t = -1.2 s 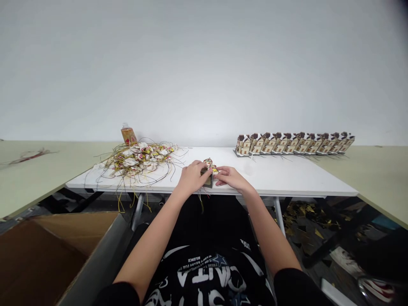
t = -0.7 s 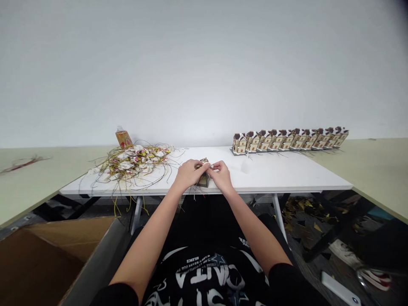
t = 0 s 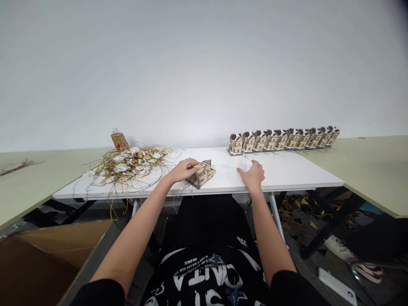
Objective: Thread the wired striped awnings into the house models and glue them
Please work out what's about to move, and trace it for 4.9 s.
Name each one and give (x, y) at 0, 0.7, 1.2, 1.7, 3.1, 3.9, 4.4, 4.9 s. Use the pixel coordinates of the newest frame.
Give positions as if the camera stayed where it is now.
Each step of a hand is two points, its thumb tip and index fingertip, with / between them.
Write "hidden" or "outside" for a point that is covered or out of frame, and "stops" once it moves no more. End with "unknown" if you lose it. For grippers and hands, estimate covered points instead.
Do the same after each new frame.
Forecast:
miniature house model: (202, 174) (208, 178) (207, 178) (210, 179) stops
wired striped awning: (198, 166) (203, 169) (197, 168) (199, 169) (198, 169) (202, 169) (202, 171) (205, 172)
small translucent glue bottle: (244, 165) (231, 169) (233, 170) (228, 172) (226, 162) (236, 162) (239, 166) (239, 168)
right hand: (239, 168)/(249, 161) (228, 165)/(233, 168) (230, 165)/(235, 167) (231, 160)/(233, 168) (224, 159)/(228, 162) (236, 162)/(240, 163) (237, 165)/(241, 165) (237, 167)/(242, 164)

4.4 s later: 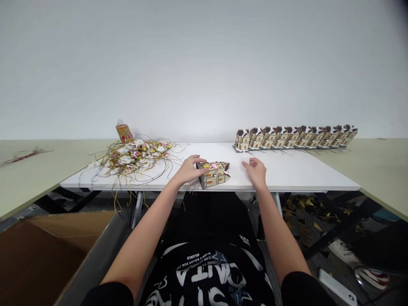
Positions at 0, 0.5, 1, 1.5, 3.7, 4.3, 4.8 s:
miniature house model: (215, 175) (215, 175) (213, 174) (209, 176) hidden outside outside
miniature house model: (242, 140) (242, 140) (242, 140) (242, 140) hidden (216, 141) (198, 166)
left hand: (210, 170)/(208, 163) (209, 169)/(208, 168) (204, 169)/(205, 168) (207, 177)/(206, 172) unknown
right hand: (243, 162)/(247, 161) (243, 164)/(248, 161) (214, 176)/(219, 162) (203, 181)/(209, 169) unknown

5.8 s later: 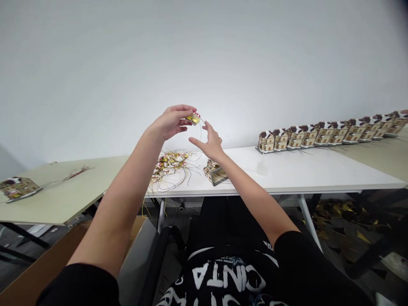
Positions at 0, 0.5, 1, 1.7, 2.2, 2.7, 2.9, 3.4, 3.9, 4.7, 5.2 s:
wired striped awning: (194, 118) (181, 115) (186, 115) (180, 111) (181, 115) (184, 120) (186, 123) (197, 143) (199, 145) (202, 147) (211, 158)
left hand: (194, 112)/(196, 112) (180, 113)/(178, 110) (185, 114)/(182, 109) (178, 110)/(174, 107) (179, 115)/(175, 111) (181, 121)/(178, 117) (184, 123)/(179, 120) (199, 142)/(194, 140) (200, 144)/(195, 141) (203, 147)/(198, 144) (212, 153)/(211, 154)
right hand: (188, 138)/(203, 120) (213, 156)/(216, 164) (211, 156)/(216, 160) (213, 155)/(219, 159) (215, 159)/(220, 161) (216, 161)/(222, 162) (216, 162)/(221, 161) (216, 168)/(223, 168) (225, 173)/(228, 175) (217, 170)/(219, 173) (266, 188)/(266, 196)

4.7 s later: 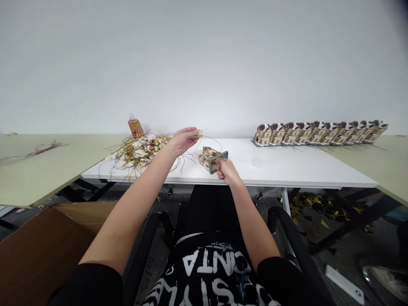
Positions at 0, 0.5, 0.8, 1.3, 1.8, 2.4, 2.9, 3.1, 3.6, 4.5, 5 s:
small translucent glue bottle: (256, 161) (256, 161) (256, 161) (256, 153) (245, 158) (244, 157) (243, 150) (239, 148) (238, 145) (237, 148) (241, 147)
miniature house model: (213, 160) (214, 160) (213, 160) (218, 165) stops
wired striped awning: (200, 133) (208, 146) (207, 146) (210, 154) stops
left hand: (202, 132)/(196, 129) (209, 141)/(208, 141) (209, 144)/(208, 145) (211, 152)/(207, 151) (208, 152)/(208, 152) (209, 153)/(210, 151) stops
right hand: (213, 159)/(214, 162) (261, 180)/(260, 188) (258, 164)/(268, 158) (251, 152)/(254, 153) (238, 155)/(241, 155) (242, 149)/(244, 156) (238, 146)/(244, 151) (234, 144)/(240, 148) (233, 142)/(239, 145) (233, 146)/(236, 149) (238, 145)/(241, 148)

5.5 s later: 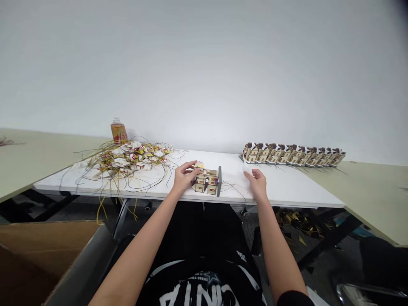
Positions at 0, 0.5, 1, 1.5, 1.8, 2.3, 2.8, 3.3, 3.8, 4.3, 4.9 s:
wired striped awning: (199, 165) (206, 165) (211, 165) (212, 171) (212, 172) stops
left hand: (200, 169)/(197, 162) (208, 166)/(203, 161) (213, 167)/(211, 164) (198, 166)/(197, 164) (203, 170)/(205, 168) (208, 169)/(209, 169) (211, 164)/(208, 166) (213, 166)/(211, 169) (185, 150)/(186, 151) (169, 159)/(188, 162) (175, 217)/(173, 208)
right hand: (247, 169)/(249, 172) (245, 174)/(255, 171) (213, 167)/(216, 167) (215, 173)/(215, 171) (216, 173)/(216, 171) (214, 176)/(215, 171) (212, 172)/(211, 171) (209, 174)/(212, 172) (216, 175)/(216, 171) (223, 177)/(223, 173) (232, 191)/(230, 180)

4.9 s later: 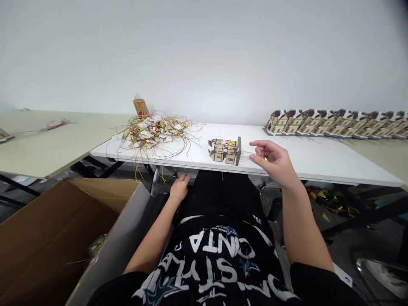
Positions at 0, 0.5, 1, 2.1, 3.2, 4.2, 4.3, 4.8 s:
miniature house model: (224, 151) (224, 151) (223, 150) (225, 125) stops
wired striped awning: (231, 143) (231, 143) (229, 142) (228, 129) stops
left hand: (195, 182)/(193, 175) (193, 185)/(191, 181) (166, 166)/(206, 171) (230, 133)/(218, 123) (205, 196)/(202, 200) (208, 177)/(207, 179) stops
right hand: (250, 156)/(249, 146) (251, 157)/(251, 144) (227, 159)/(238, 133) (231, 178)/(229, 177) (218, 184)/(218, 183) (219, 197)/(212, 188) (218, 198)/(211, 192) (215, 198)/(210, 194)

